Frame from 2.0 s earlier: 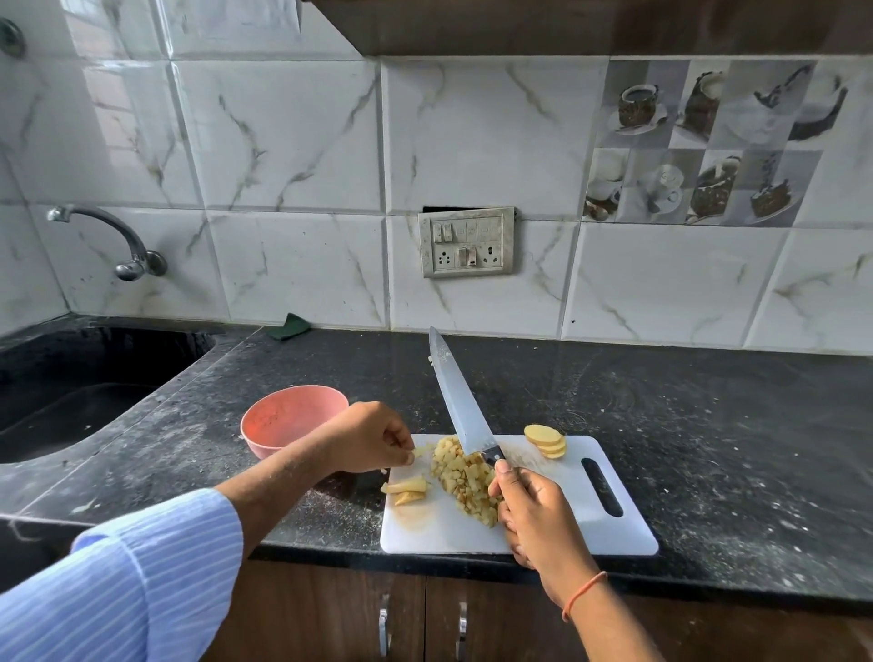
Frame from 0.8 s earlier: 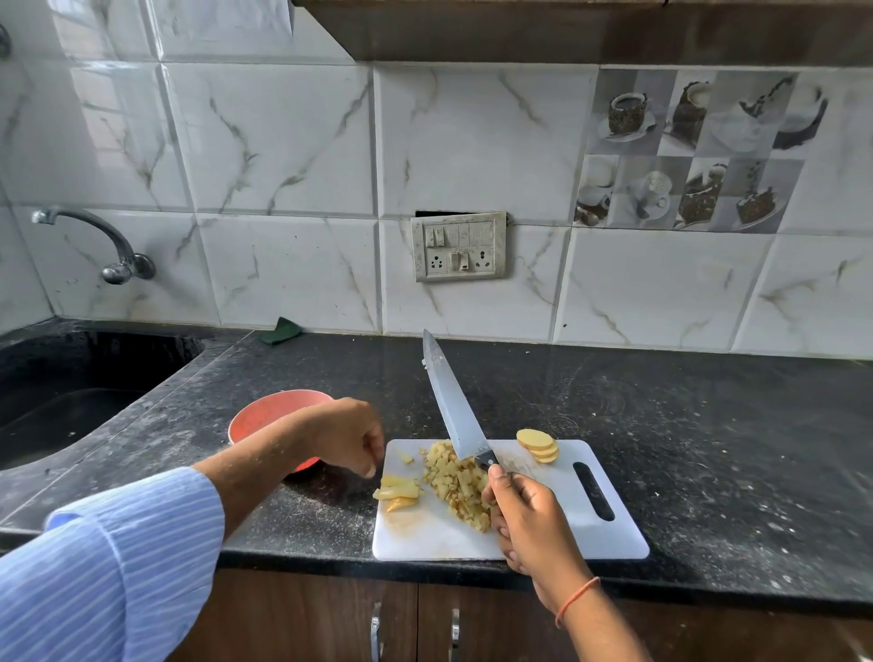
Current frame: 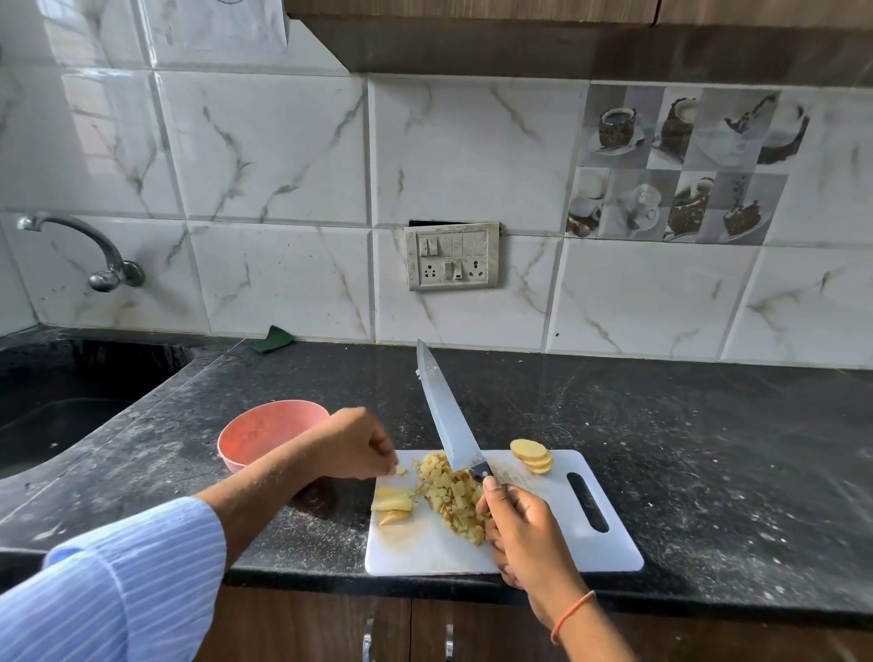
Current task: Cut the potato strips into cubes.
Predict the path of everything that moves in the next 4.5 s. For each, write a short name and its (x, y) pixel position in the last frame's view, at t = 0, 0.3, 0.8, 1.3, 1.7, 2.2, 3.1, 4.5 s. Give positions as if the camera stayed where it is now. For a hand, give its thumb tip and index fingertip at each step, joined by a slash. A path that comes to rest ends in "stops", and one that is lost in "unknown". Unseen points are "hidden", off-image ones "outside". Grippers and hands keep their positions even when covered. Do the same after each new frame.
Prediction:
chef's knife with black handle: (456, 430) (456, 429) (449, 433) (449, 432) (439, 444) (421, 487) (412, 498) (391, 492)
left hand: (384, 466)/(385, 472) (409, 484)/(401, 474) (398, 478)/(397, 453) (379, 478)/(398, 485) (406, 506)/(404, 482) (396, 498)/(395, 486) (393, 501)/(394, 485) (389, 504)/(389, 492)
right hand: (487, 477)/(481, 515) (488, 477)/(482, 517) (482, 479)/(478, 521) (482, 480)/(478, 520) (465, 494)/(467, 526) (445, 525)/(450, 486) (435, 554)/(441, 488) (414, 547)/(421, 483)

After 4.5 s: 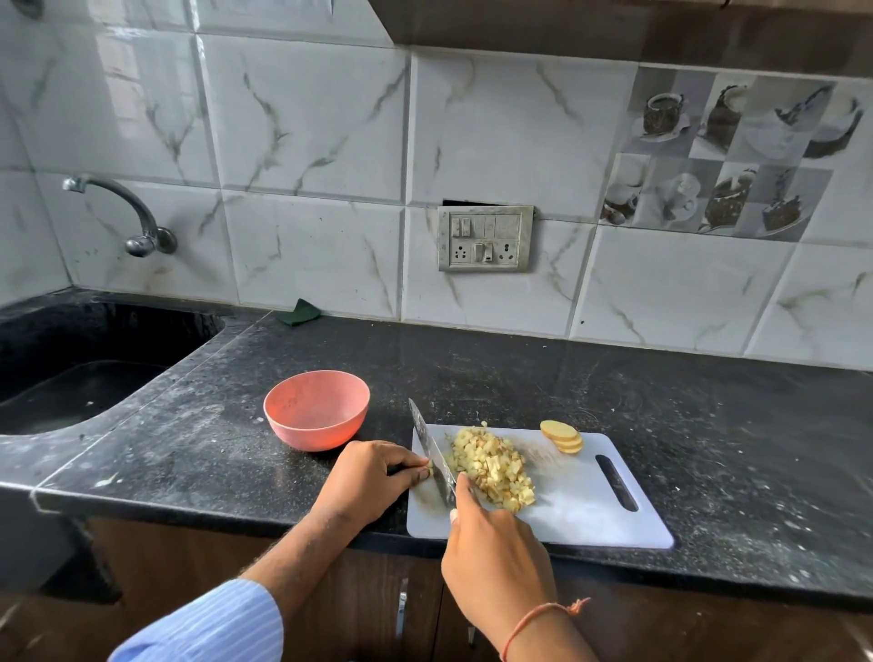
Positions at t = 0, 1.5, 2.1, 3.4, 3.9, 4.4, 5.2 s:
chef's knife with black handle: (436, 460) (429, 462) (441, 455) (466, 469) (554, 404) (572, 400) (589, 394)
left hand: (427, 473)/(428, 461) (423, 471)/(423, 460) (421, 472)/(418, 459) (417, 472)/(420, 460) (437, 471)/(442, 460) (454, 430)/(463, 418) (465, 414)/(490, 415)
right hand: (459, 512)/(464, 454) (449, 518)/(457, 455) (463, 507)/(473, 449) (498, 499)/(493, 469) (594, 469)/(582, 439) (607, 465)/(598, 435) (618, 456)/(615, 428)

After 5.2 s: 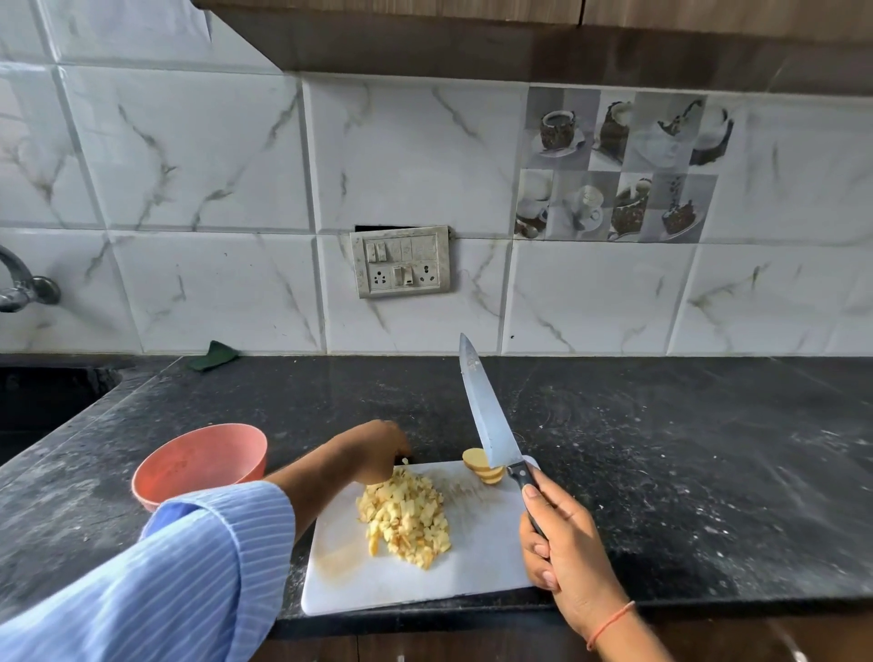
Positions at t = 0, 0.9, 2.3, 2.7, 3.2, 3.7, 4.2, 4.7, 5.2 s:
chef's knife with black handle: (494, 423) (508, 419) (503, 423) (458, 445) (357, 528) (360, 519) (344, 521) (345, 525) (331, 512)
round potato slice: (476, 459) (482, 458) (362, 452) (328, 528) (322, 537) (330, 529) (325, 532) stops
left hand: (381, 454)/(412, 451) (477, 473)/(492, 442) (379, 458)/(341, 456) (353, 543)/(303, 552) (338, 559)/(322, 517) (347, 549)/(335, 503) (343, 551)/(329, 513) stops
right hand: (527, 487)/(521, 457) (536, 486)/(532, 454) (530, 489)/(531, 456) (491, 504)/(485, 469) (380, 567)/(392, 511) (390, 564)/(399, 501) (371, 573)/(378, 506) (374, 576)/(378, 509) (367, 563)/(365, 498)

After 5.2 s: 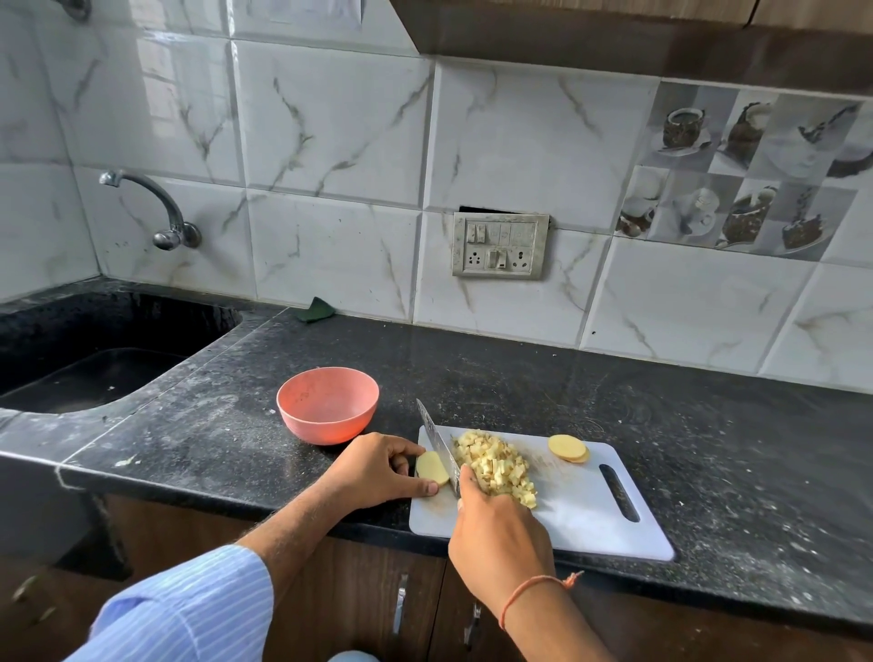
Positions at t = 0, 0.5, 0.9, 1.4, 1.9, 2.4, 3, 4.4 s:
right hand: (471, 501)/(470, 447) (474, 496)/(481, 448) (464, 489)/(466, 445) (467, 499)/(475, 451) (457, 486)/(458, 441) (466, 500)/(472, 451) (462, 507)/(461, 454) (456, 506)/(467, 453)

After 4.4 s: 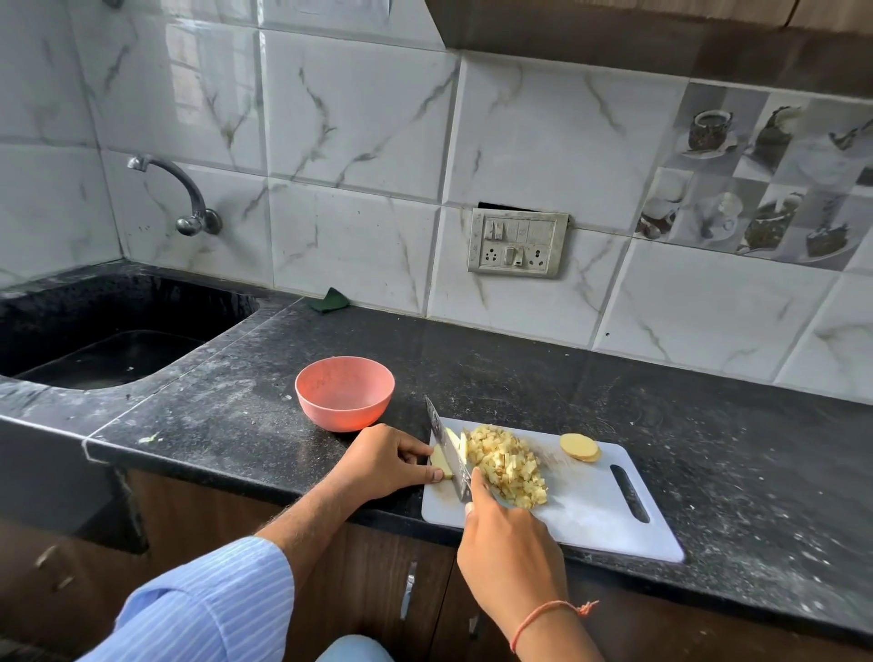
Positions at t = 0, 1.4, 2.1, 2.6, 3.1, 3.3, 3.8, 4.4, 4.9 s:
chef's knife with black handle: (450, 456) (444, 459) (448, 452) (463, 424) (470, 419) (475, 419) (537, 412) (557, 416) (559, 416)
round potato slice: (439, 460) (440, 460) (443, 446) (472, 404) (483, 416) (454, 419) (440, 421) (454, 458) (448, 452)
left hand: (445, 474)/(436, 449) (443, 474)/(432, 454) (442, 474)/(432, 452) (415, 391)/(420, 399) (437, 388)/(478, 401) (443, 392)/(468, 409) (438, 409)/(450, 418) (447, 432)/(443, 443) (430, 421)/(438, 408)
right hand: (470, 496)/(481, 446) (468, 501)/(478, 446) (469, 493)/(479, 445) (500, 468)/(500, 435) (503, 473)/(501, 441) (509, 470)/(507, 440) (563, 461)/(567, 432) (581, 476)/(584, 445) (581, 475)/(588, 443)

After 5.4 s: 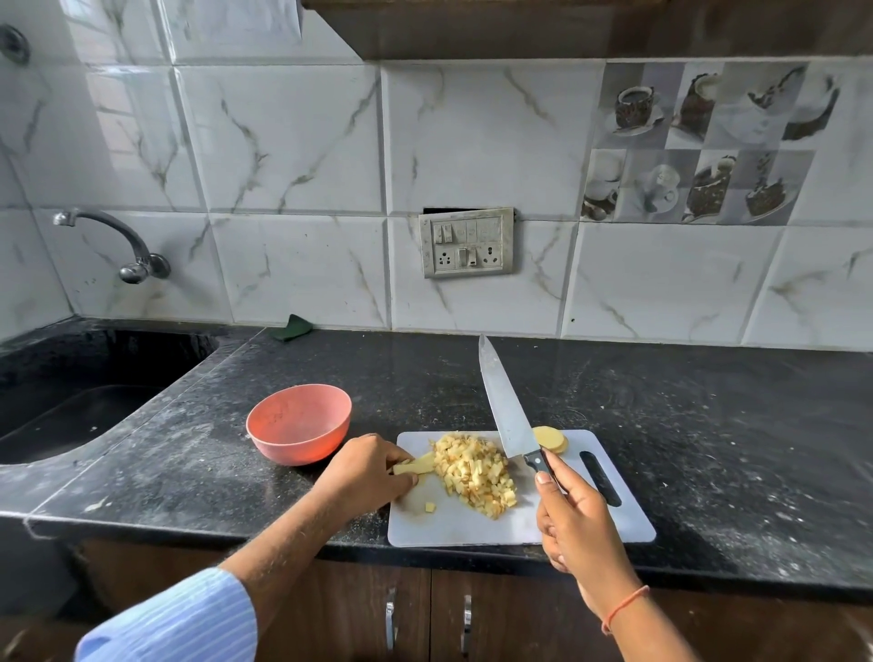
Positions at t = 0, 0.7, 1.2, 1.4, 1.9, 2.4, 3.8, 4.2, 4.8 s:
chef's knife with black handle: (513, 416) (511, 415) (511, 416) (511, 416) (511, 417) (510, 415) (511, 416) (511, 416) (450, 460)
round potato slice: (415, 465) (418, 486) (410, 479) (415, 478) (421, 486) (417, 498) (417, 501) (418, 500) (415, 493)
left hand: (413, 476)/(417, 472) (414, 497)/(432, 478) (410, 479)/(403, 486) (423, 494)/(409, 492) (426, 500)/(428, 489) (430, 483)/(432, 456) (442, 476)/(448, 468) (424, 480)/(422, 461) (380, 476)/(393, 470)
right hand: (542, 472)/(548, 439) (541, 473)/(548, 440) (541, 472)/(546, 440) (541, 472)/(547, 440) (541, 473)/(547, 439) (540, 472)/(547, 438) (541, 472)/(548, 439) (540, 473)/(546, 439) (483, 506)/(480, 465)

